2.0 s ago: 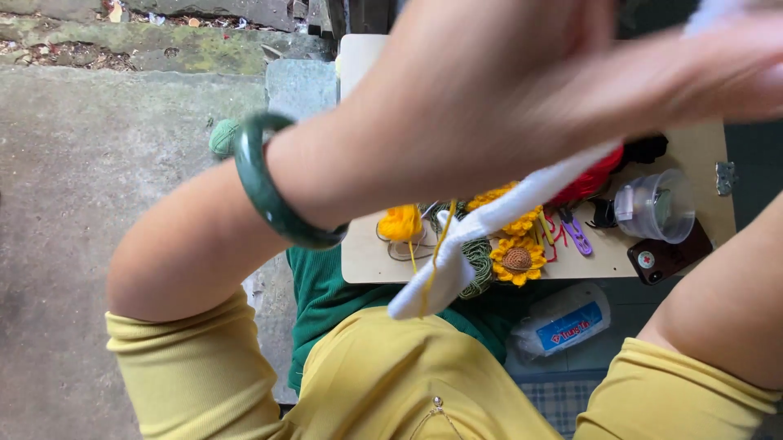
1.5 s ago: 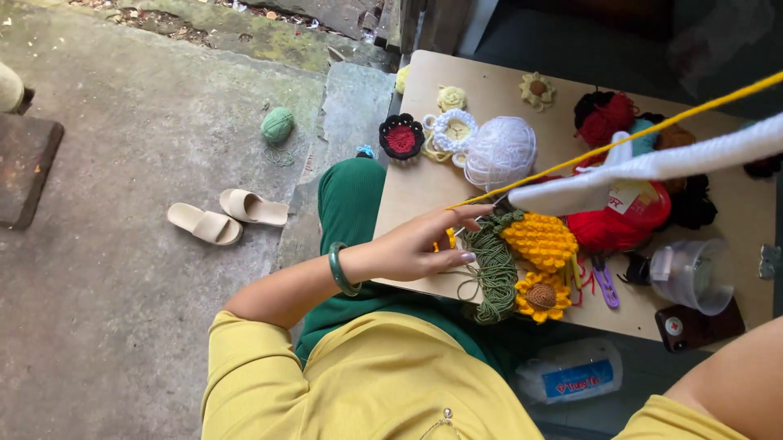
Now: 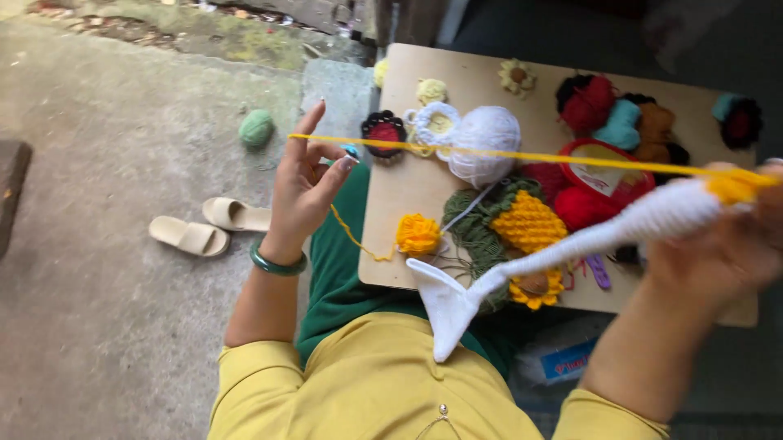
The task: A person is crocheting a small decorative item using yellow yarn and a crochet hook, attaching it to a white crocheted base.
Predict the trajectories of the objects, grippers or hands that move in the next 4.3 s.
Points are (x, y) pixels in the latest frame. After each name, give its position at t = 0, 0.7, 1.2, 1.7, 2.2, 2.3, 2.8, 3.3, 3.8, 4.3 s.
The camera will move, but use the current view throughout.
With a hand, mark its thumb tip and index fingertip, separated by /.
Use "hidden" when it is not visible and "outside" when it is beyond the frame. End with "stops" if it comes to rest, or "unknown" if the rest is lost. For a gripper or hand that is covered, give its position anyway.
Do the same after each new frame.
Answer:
white crocheted piece with yellow edging: (599, 235) (471, 239) (451, 234) (437, 240) (432, 248) (431, 252) (428, 267) (424, 282) (422, 317) (432, 309)
yellow-handled crochet hook: hidden (538, 146) (465, 176) (455, 195) (464, 213) (464, 216) (464, 243) hidden hidden hidden
yellow yarn strand: (453, 150) (483, 186) (360, 165) (431, 175) (442, 189) (444, 193) (451, 217) (460, 234) (469, 241) (473, 239)
left hand: (344, 158)/(315, 104) (521, 193)/(515, 153) (429, 194)/(440, 188) (441, 204)/(432, 164) (442, 216)/(443, 186) (440, 220)/(443, 190) (442, 239)/(456, 210) (445, 254)/(463, 230) (453, 261)/(474, 242) (459, 255)/(479, 239)
right hand: (739, 216)/(741, 199) (534, 169)/(548, 144) (473, 195)/(472, 172) (457, 205)/(462, 174) (468, 225)/(466, 199) (469, 226)/(466, 202) (467, 244)/(458, 226) (490, 262)/(466, 253) (494, 279)/(470, 264) (487, 276)/(469, 259)

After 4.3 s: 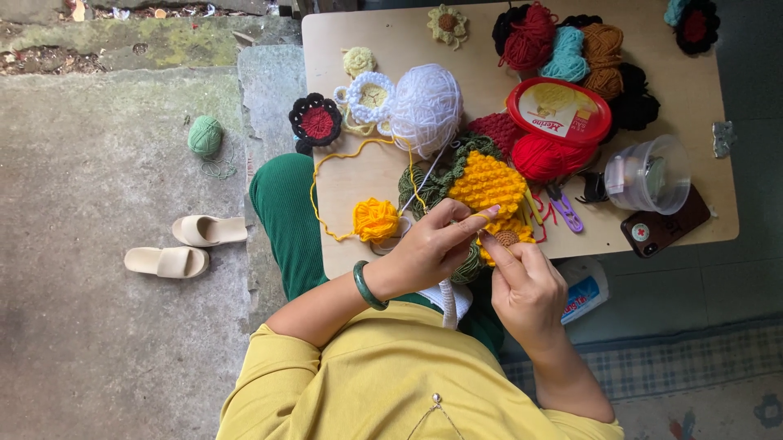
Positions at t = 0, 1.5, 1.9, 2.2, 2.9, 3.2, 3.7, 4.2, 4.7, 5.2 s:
white crocheted piece with yellow edging: (447, 291) (450, 268) (464, 264) (470, 268) (460, 306) (452, 295) (445, 289) (450, 297) (455, 297) (461, 301)
yellow-handled crochet hook: hidden (498, 241) (515, 246) (519, 249) (517, 245) (506, 253) (508, 254) (507, 258) (502, 253) hidden
yellow yarn strand: (487, 216) (488, 220) (497, 218) (504, 227) (498, 227) (490, 217) (487, 218) (498, 227) (488, 228) (481, 233)
left hand: (472, 234)/(493, 216) (484, 240)/(496, 214) (491, 247)/(503, 212) (494, 249)/(512, 222) (507, 252)/(520, 208) (487, 241)/(501, 207) (484, 239)/(504, 206) (493, 252)/(512, 224) (484, 248)/(507, 215) (483, 248)/(505, 217)
right hand: (504, 254)/(483, 237) (516, 258)/(495, 239) (520, 253)/(510, 228) (527, 258)/(519, 235) (518, 253)/(518, 233) (509, 254)/(510, 241) (516, 260)/(510, 250) (516, 267)/(506, 242) (518, 271)/(501, 251) (521, 270)/(499, 249)

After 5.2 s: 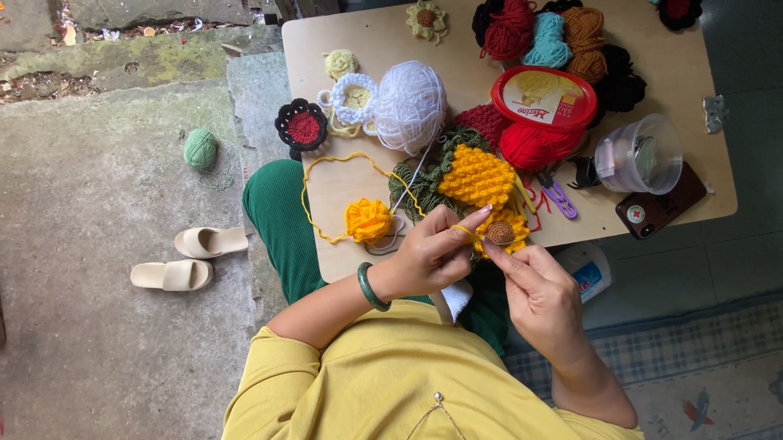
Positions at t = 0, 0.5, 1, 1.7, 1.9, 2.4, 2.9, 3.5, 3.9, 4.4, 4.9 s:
white crocheted piece with yellow edging: (450, 298) (454, 298) (444, 292) (452, 297) (453, 296) (452, 295) (453, 295) (435, 278) (436, 282) (447, 298) (435, 288)
yellow yarn strand: (465, 230) (466, 239) (464, 211) (460, 219) (453, 213) (445, 211) (448, 211) (461, 200) (465, 205) (478, 218) (470, 211)
left hand: (470, 244)/(486, 212) (468, 242)/(486, 219) (463, 229)/(473, 190) (463, 231)/(481, 200) (461, 224)/(471, 190) (456, 218)/(456, 185) (457, 220)/(462, 186) (466, 227)/(466, 177) (464, 228)/(475, 192) (476, 242)/(496, 218) (474, 241)/(481, 223)
right hand: (509, 264)/(485, 244) (495, 255)/(482, 231) (505, 253)/(484, 233) (505, 255)/(482, 237) (491, 248)/(473, 227) (477, 245)/(469, 221) (475, 240)/(472, 216) (485, 237)/(480, 217) (509, 248)/(485, 228) (501, 253)/(488, 227) (494, 245)/(489, 227)

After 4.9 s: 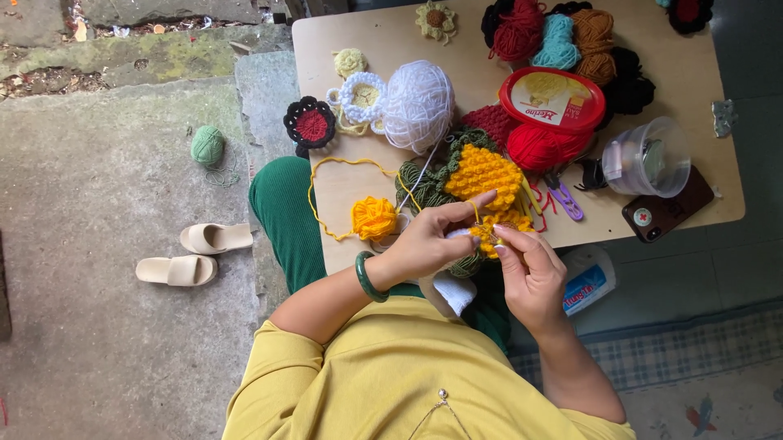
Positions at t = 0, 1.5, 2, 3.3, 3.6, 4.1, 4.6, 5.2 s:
white crocheted piece with yellow edging: (440, 286) (443, 277) (446, 293) (451, 293) (443, 267) (448, 269) (456, 276) (486, 230)
yellow-handled crochet hook: (497, 243) (491, 238) hidden (489, 236) (496, 241) (510, 250) (521, 235) (506, 229)
left hand: (480, 240)/(487, 222) (475, 242)/(487, 205) (474, 241)/(486, 204) (482, 234)/(482, 190) (476, 239)/(487, 201) (484, 239)/(501, 210) (493, 246)/(515, 201) (497, 236)/(499, 193)
right hand: (499, 244)/(495, 226) (515, 254)/(496, 235) (516, 261)/(489, 242) (493, 246)/(491, 227) (505, 248)/(489, 229) (517, 259)/(505, 232) (531, 253)/(518, 225) (512, 238)/(511, 217)

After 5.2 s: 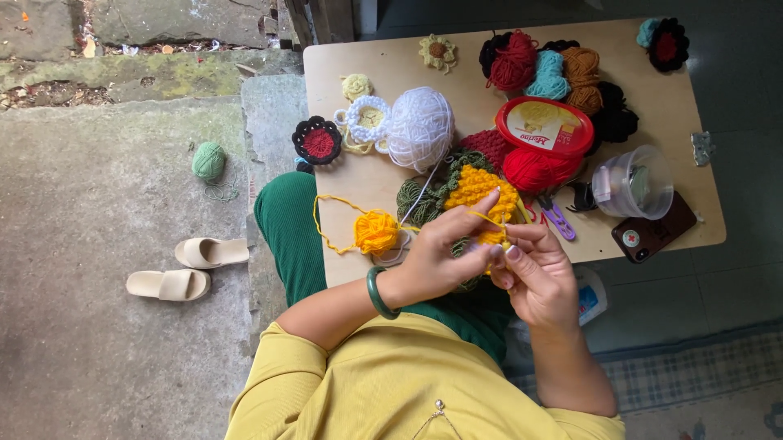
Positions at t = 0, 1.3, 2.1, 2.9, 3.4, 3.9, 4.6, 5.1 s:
white crocheted piece with yellow edging: (487, 242) (468, 252) (473, 259) (472, 274) (474, 274) (473, 281) (473, 284) (471, 295)
yellow-handled crochet hook: (505, 242) (518, 266) (531, 267) (539, 281) (540, 282) (540, 283) (538, 284) (532, 287)
yellow yarn strand: (483, 218) (487, 235) (489, 240) (490, 254) (494, 254) (494, 255) (496, 258) (497, 268)
left hand: (497, 247)/(500, 206) (484, 255)/(501, 240) (486, 265)/(493, 251) (482, 278)/(507, 266) (484, 278)/(501, 271) (484, 279)/(506, 264) (481, 283)/(506, 272) (478, 292)/(500, 287)
right hand: (511, 250)/(510, 230) (525, 272)/(517, 259) (538, 279)/(507, 257) (554, 294)/(501, 275) (552, 291)/(503, 276) (553, 289)/(501, 273) (553, 291)/(500, 278) (540, 288)/(498, 287)

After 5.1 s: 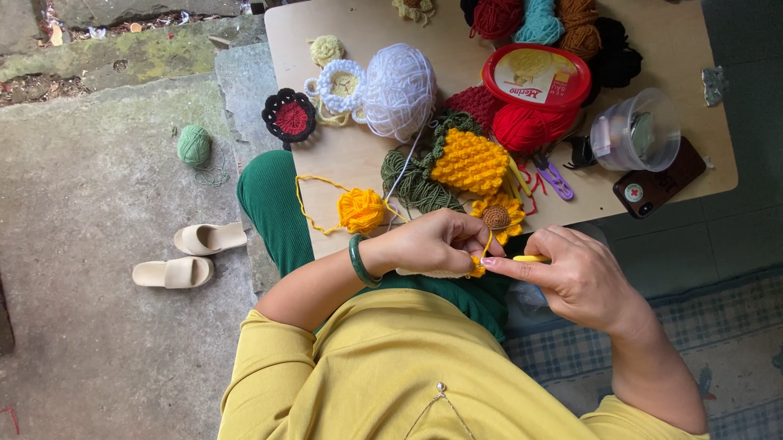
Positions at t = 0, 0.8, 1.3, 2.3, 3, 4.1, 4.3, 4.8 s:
white crocheted piece with yellow edging: (462, 271) (445, 257) (435, 261) (429, 266) (427, 268) (460, 236) (449, 232) (462, 216)
yellow-handled crochet hook: (526, 259) (504, 235) (488, 233) (516, 247) (509, 252) (512, 223) (510, 212) (503, 211)
yellow yarn strand: (488, 241) (482, 207) (473, 208) (487, 226) (494, 243) (485, 195) (465, 172) (457, 174)
left hand: (469, 267)/(493, 260) (477, 240)/(504, 200) (465, 246)/(490, 206) (461, 261)/(507, 239) (462, 267)/(499, 263) (485, 236)/(491, 199) (469, 219)/(466, 170) (478, 224)/(460, 142)
right hand: (535, 259)/(489, 262) (511, 240)/(500, 219) (514, 239)/(488, 230) (539, 254)/(482, 251) (515, 254)/(472, 261) (527, 234)/(510, 221) (522, 223)/(508, 208) (514, 222)/(502, 202)

